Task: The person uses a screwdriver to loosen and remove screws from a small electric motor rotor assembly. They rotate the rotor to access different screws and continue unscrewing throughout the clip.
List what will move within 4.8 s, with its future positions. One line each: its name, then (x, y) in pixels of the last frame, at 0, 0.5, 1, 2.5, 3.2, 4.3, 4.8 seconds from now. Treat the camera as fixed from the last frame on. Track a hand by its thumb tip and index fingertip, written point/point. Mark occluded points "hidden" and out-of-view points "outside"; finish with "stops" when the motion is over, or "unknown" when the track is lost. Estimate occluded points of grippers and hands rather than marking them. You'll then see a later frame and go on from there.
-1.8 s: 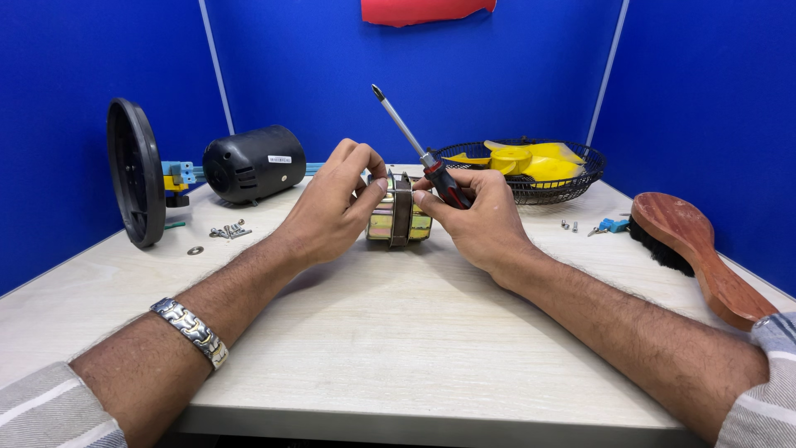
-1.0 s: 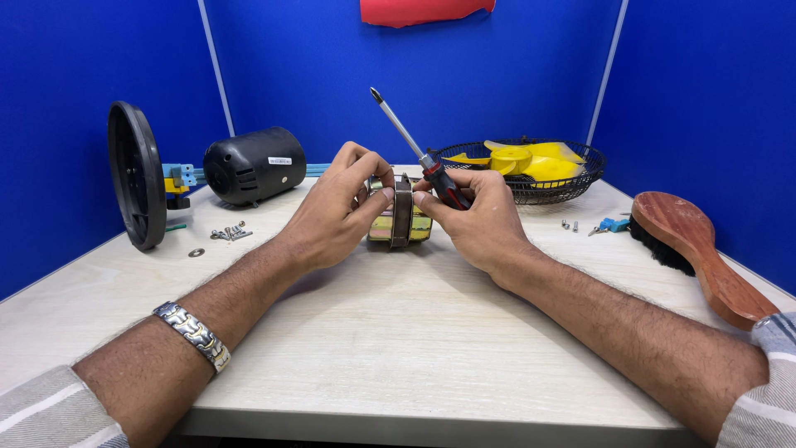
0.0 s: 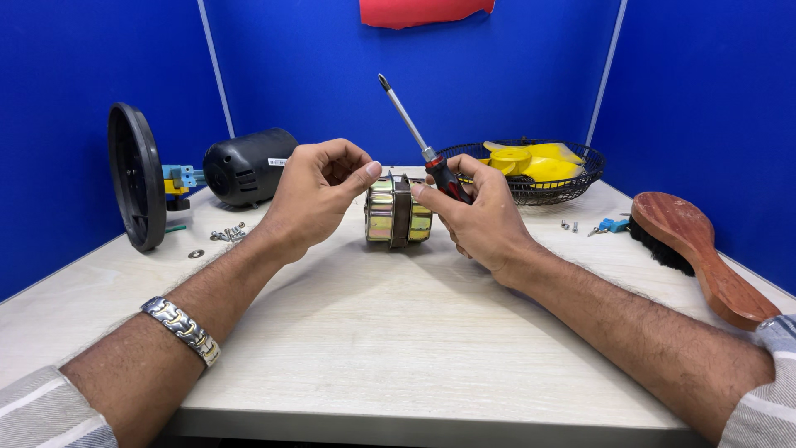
red and black screwdriver: (432, 159) (433, 158) (433, 179) (435, 165) (496, 166) (507, 156) (450, 171)
left hand: (378, 168)/(375, 179) (365, 164)/(368, 158) (349, 157)/(350, 143) (397, 182)/(393, 180) (377, 161)/(364, 178) (394, 189)/(374, 194) (396, 203)/(388, 201)
right hand: (418, 191)/(429, 193) (427, 178)/(437, 184) (438, 199)/(450, 188) (403, 196)/(407, 195) (492, 197)/(499, 191) (487, 186)/(502, 190) (421, 201)/(425, 195)

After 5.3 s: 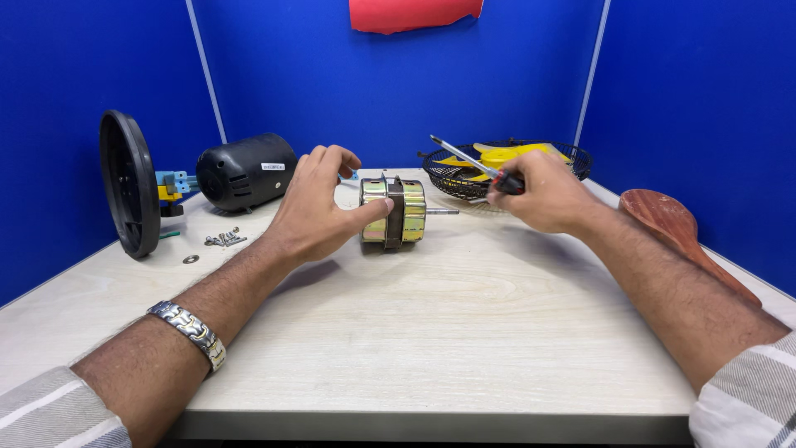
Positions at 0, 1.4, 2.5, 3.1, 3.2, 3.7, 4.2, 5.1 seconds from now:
red and black screwdriver: (496, 178) (450, 191) (446, 194) (446, 199) (446, 200) (447, 203) (447, 203) (425, 197)
brass-colored electric motor with shaft: (393, 213) (395, 203) (360, 200) stops
left hand: (385, 205)/(360, 174) (389, 234)/(380, 166) (372, 207)/(336, 198) (364, 192)/(334, 196) (363, 193)/(333, 197) (359, 192)/(333, 200) (354, 191)/(335, 196) (352, 195)/(327, 195)
right hand: (490, 198)/(500, 200) (434, 206)/(433, 206) (454, 219)/(456, 219) (452, 220)/(455, 219) (453, 221)/(455, 222) (454, 222)/(456, 218) (456, 222)/(455, 217) (430, 216)/(436, 206)

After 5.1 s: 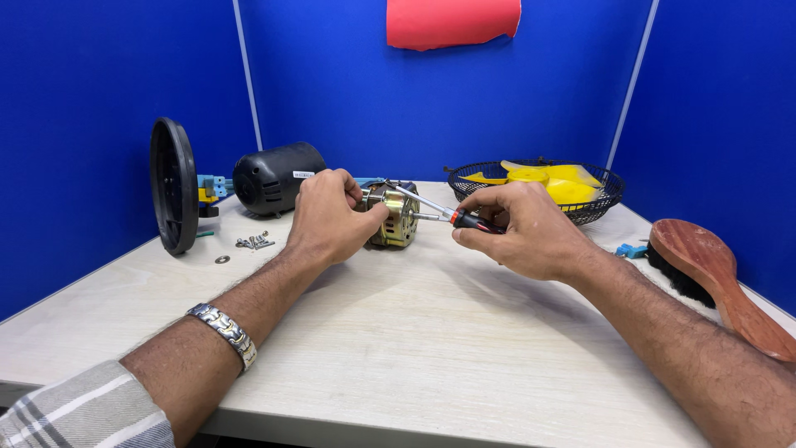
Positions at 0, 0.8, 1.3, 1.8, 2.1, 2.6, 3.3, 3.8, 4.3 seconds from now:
red and black screwdriver: (454, 217) (460, 224) (455, 220) (454, 220) (452, 217) (445, 210) (434, 213) stops
brass-colored electric motor with shaft: (388, 214) (389, 214) (390, 213) (388, 215) (388, 214) (382, 213) (371, 211) (365, 209) (360, 209)
left hand: (381, 208)/(357, 207) (377, 208)/(359, 206) (378, 210)/(358, 206) (378, 210)/(358, 207) (384, 214)/(358, 201) (389, 229)/(358, 196) (379, 224)/(348, 190) (376, 225)/(347, 183) (372, 222)/(343, 182)
right hand: (459, 236)/(465, 226) (465, 246)/(474, 237) (459, 236)/(466, 230) (462, 236)/(464, 229) (455, 228)/(464, 228) (456, 221)/(458, 212) (440, 222)/(453, 205) (446, 232)/(449, 232) (443, 238)/(448, 229)

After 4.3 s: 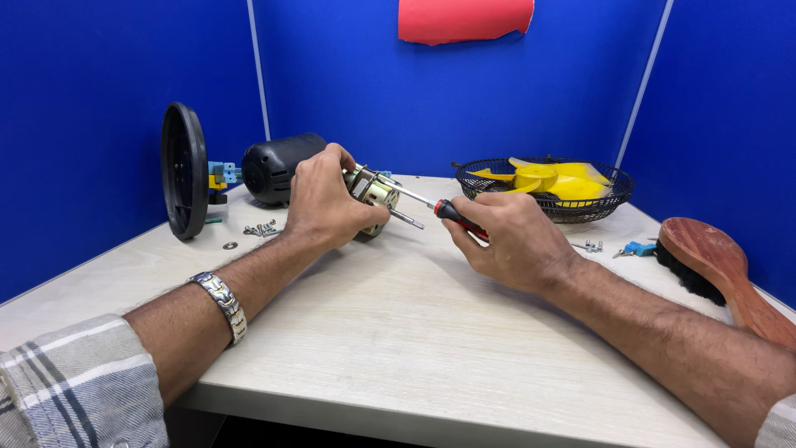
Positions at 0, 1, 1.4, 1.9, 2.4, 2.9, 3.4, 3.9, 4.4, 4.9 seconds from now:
left hand: (379, 211)/(351, 171) (378, 213)/(349, 172) (376, 214)/(353, 173) (375, 210)/(351, 168) (382, 202)/(359, 174) stops
right hand: (448, 228)/(453, 219) (460, 202)/(446, 244) (450, 216)/(452, 218) (437, 213)/(445, 225) (446, 205)/(449, 237) (452, 207)/(452, 240) (452, 207)/(447, 242) (450, 226)/(452, 229) (448, 226)/(460, 219) (446, 214)/(465, 224)

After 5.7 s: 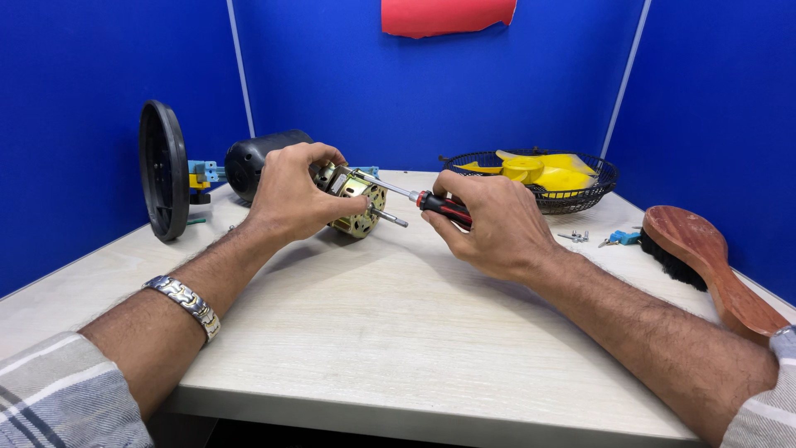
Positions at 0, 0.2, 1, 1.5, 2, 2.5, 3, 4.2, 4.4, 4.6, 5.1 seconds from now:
red and black screwdriver: (423, 199) (424, 196) (428, 197) (427, 187) (424, 187) (425, 188) (431, 186) (431, 190) (434, 184) (434, 191) (435, 177)
right hand: (428, 218)/(440, 209) (432, 213)/(453, 213) (441, 204)/(456, 212) (442, 206)/(450, 184) (442, 205)/(441, 187) (455, 180)/(452, 201) (448, 202)/(459, 188) (451, 210)/(455, 193) (452, 207)/(461, 173) (457, 187)/(459, 205) (457, 185)/(476, 162)

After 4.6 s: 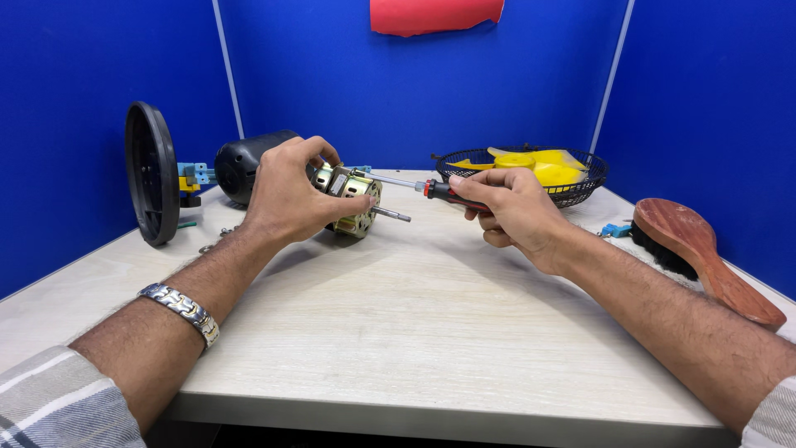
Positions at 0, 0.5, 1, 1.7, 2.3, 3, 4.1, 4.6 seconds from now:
red and black screwdriver: (429, 188) (430, 174) (430, 173) (432, 175) (430, 166) (434, 162) (433, 165) (431, 182)
right hand: (453, 183)/(455, 202) (453, 181)/(471, 158) (458, 181)/(472, 141) (484, 145)/(475, 167) (471, 170)/(464, 144) (467, 162)/(491, 138) (478, 166)/(488, 143) (466, 174)/(463, 197)

